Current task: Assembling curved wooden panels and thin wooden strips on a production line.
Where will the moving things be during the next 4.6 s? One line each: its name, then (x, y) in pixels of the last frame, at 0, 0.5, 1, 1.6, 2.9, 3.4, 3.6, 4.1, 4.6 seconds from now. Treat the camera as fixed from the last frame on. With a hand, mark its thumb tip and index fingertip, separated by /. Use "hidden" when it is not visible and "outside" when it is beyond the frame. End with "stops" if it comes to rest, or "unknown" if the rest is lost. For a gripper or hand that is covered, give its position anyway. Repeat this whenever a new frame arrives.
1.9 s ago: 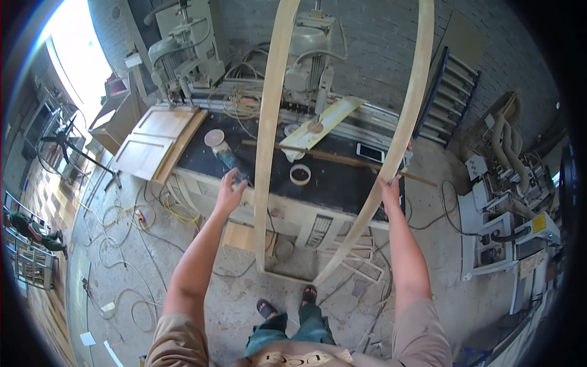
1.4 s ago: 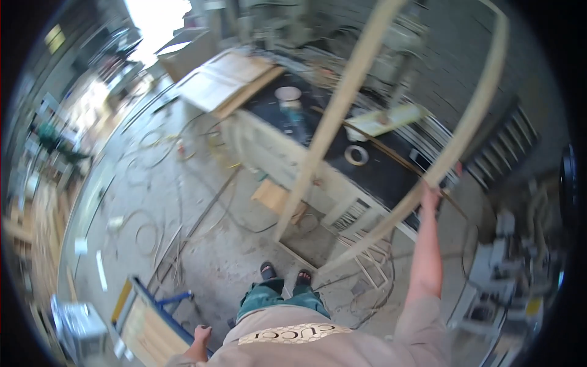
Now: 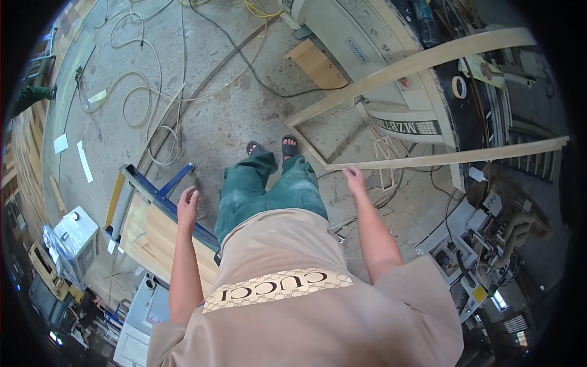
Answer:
left hand: (197, 192)/(196, 187) (174, 201)/(175, 199) (144, 165)/(144, 162) (140, 143)/(144, 144) (45, 62)/(47, 64) (51, 52)/(53, 52) (53, 47)/(55, 48) unknown
right hand: (343, 168)/(347, 166) (312, 174)/(316, 172) (272, 178)/(274, 176) (237, 105)/(238, 107) (104, 6)/(109, 1) unknown

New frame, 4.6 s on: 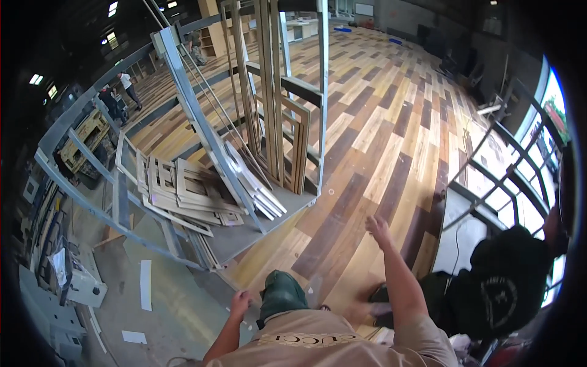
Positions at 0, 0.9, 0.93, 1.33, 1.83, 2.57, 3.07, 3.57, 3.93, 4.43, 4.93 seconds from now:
arched thin wooden frame: hidden hidden hidden hidden hidden (266, 62) (272, 50) (209, 71) hidden hidden hidden
bunch of tall thin wooden frames: (270, 92) (268, 48) (265, 48) (265, 39) (241, 33) (231, 81) (231, 81) (231, 81) (231, 81) hidden hidden
left hand: (249, 293)/(250, 291) (268, 204)/(266, 204) (269, 208)/(267, 209) (277, 197)/(275, 202) (279, 186)/(274, 187) (287, 191)/(283, 191) (297, 189)/(291, 190) (279, 158)/(272, 161) (285, 304)/(281, 301) outside unknown
right hand: (368, 220)/(365, 222) (277, 30)/(268, 35) (276, 30)/(269, 33) (256, 37)/(257, 34) (241, 45)/(242, 41) (254, 46)/(254, 45) (270, 37)/(267, 35) (243, 29)/(248, 17) outside (36, 206)/(37, 224) unknown

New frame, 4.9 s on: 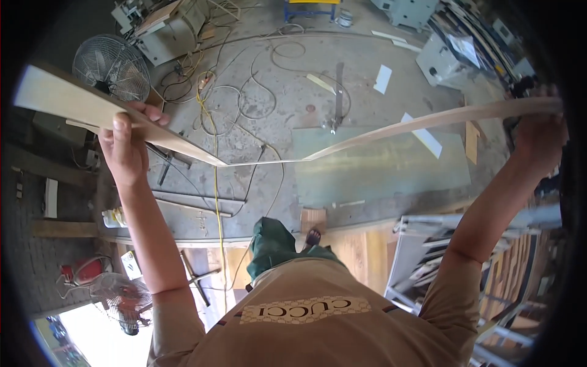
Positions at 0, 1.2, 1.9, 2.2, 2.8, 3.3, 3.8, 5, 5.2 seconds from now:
arched thin wooden frame: (119, 119) outside outside outside outside outside outside stops
left hand: (115, 119)/(139, 106) outside outside outside outside outside outside outside outside

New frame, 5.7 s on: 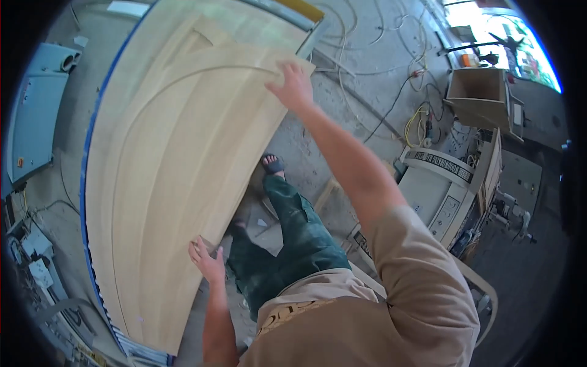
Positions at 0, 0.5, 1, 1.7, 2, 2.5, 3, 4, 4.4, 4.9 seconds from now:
arched thin wooden frame: (115, 156) (131, 129) (109, 180) (109, 218) (109, 231) (109, 231) (109, 231) (139, 345) stops
left hand: (221, 250)/(198, 237) (219, 243)/(205, 230) (219, 243)/(205, 232) (221, 238)/(205, 226) (225, 266)/(201, 265) (227, 341)/(227, 340) (209, 345)/(211, 342) (172, 347)/(175, 349) stops
right hand: (270, 84)/(282, 64) (285, 65)/(293, 45) (284, 69)/(294, 51) (290, 59)/(296, 42) (259, 123)/(254, 99) (178, 296)/(173, 286) (150, 328)/(146, 322) (120, 324)/(113, 320) stops

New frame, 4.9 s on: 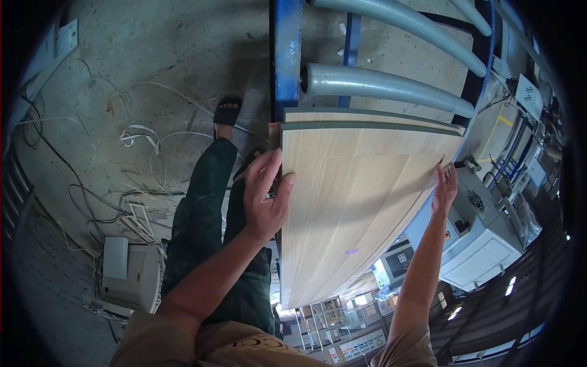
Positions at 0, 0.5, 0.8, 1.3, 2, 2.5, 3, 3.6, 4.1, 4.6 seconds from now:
arched thin wooden frame: (413, 216) (394, 230) (388, 237) (400, 241) (386, 239) (375, 245) (377, 240) (363, 254) (366, 252) (355, 285)
left hand: (292, 178)/(281, 152) (285, 178)/(274, 153) (280, 178)/(270, 152) (279, 211)/(272, 189) (295, 198)/(289, 171) (369, 153)/(392, 123) (360, 143)/(377, 112) (328, 78)/(343, 54) (343, 59)/(351, 37) (395, 219)/(416, 211)
right hand: (440, 166)/(449, 161) (435, 168)/(448, 164) (434, 166)/(447, 163) (431, 166)/(441, 163) (435, 160)/(445, 158) (423, 177)/(440, 179) (372, 211)/(390, 209) (373, 210)/(391, 206) (378, 208)/(395, 203) (291, 296)/(296, 297)

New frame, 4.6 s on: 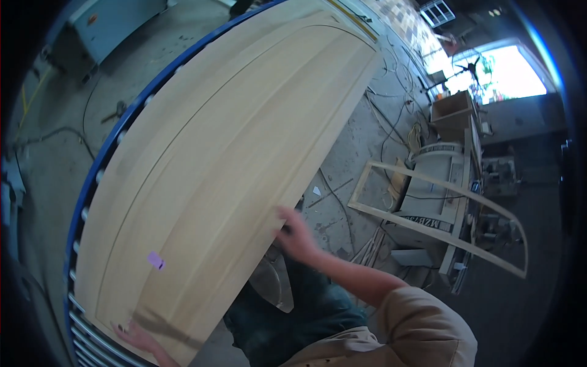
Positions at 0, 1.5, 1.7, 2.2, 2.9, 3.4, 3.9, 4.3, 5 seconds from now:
arched thin wooden frame: (179, 124) (314, 35) (324, 29) (340, 28) (345, 29) (330, 17) (261, 43) (239, 75) (232, 73)
left hand: (123, 326)/(110, 329) (343, 34)/(342, 26) (342, 34)/(342, 28) (343, 32)/(342, 28) (344, 31)/(343, 27) (327, 34)/(319, 22) (293, 30)/(283, 22) (295, 31)/(285, 24) (311, 170)/(313, 191)
right hand: (270, 234)/(272, 214) (372, 67)/(370, 68) (373, 61)/(371, 63) (377, 62)/(374, 63) (377, 62)/(374, 62) (378, 44)/(374, 42) (334, 25)/(329, 17) (330, 27)/(323, 20) (252, 47)/(238, 41)

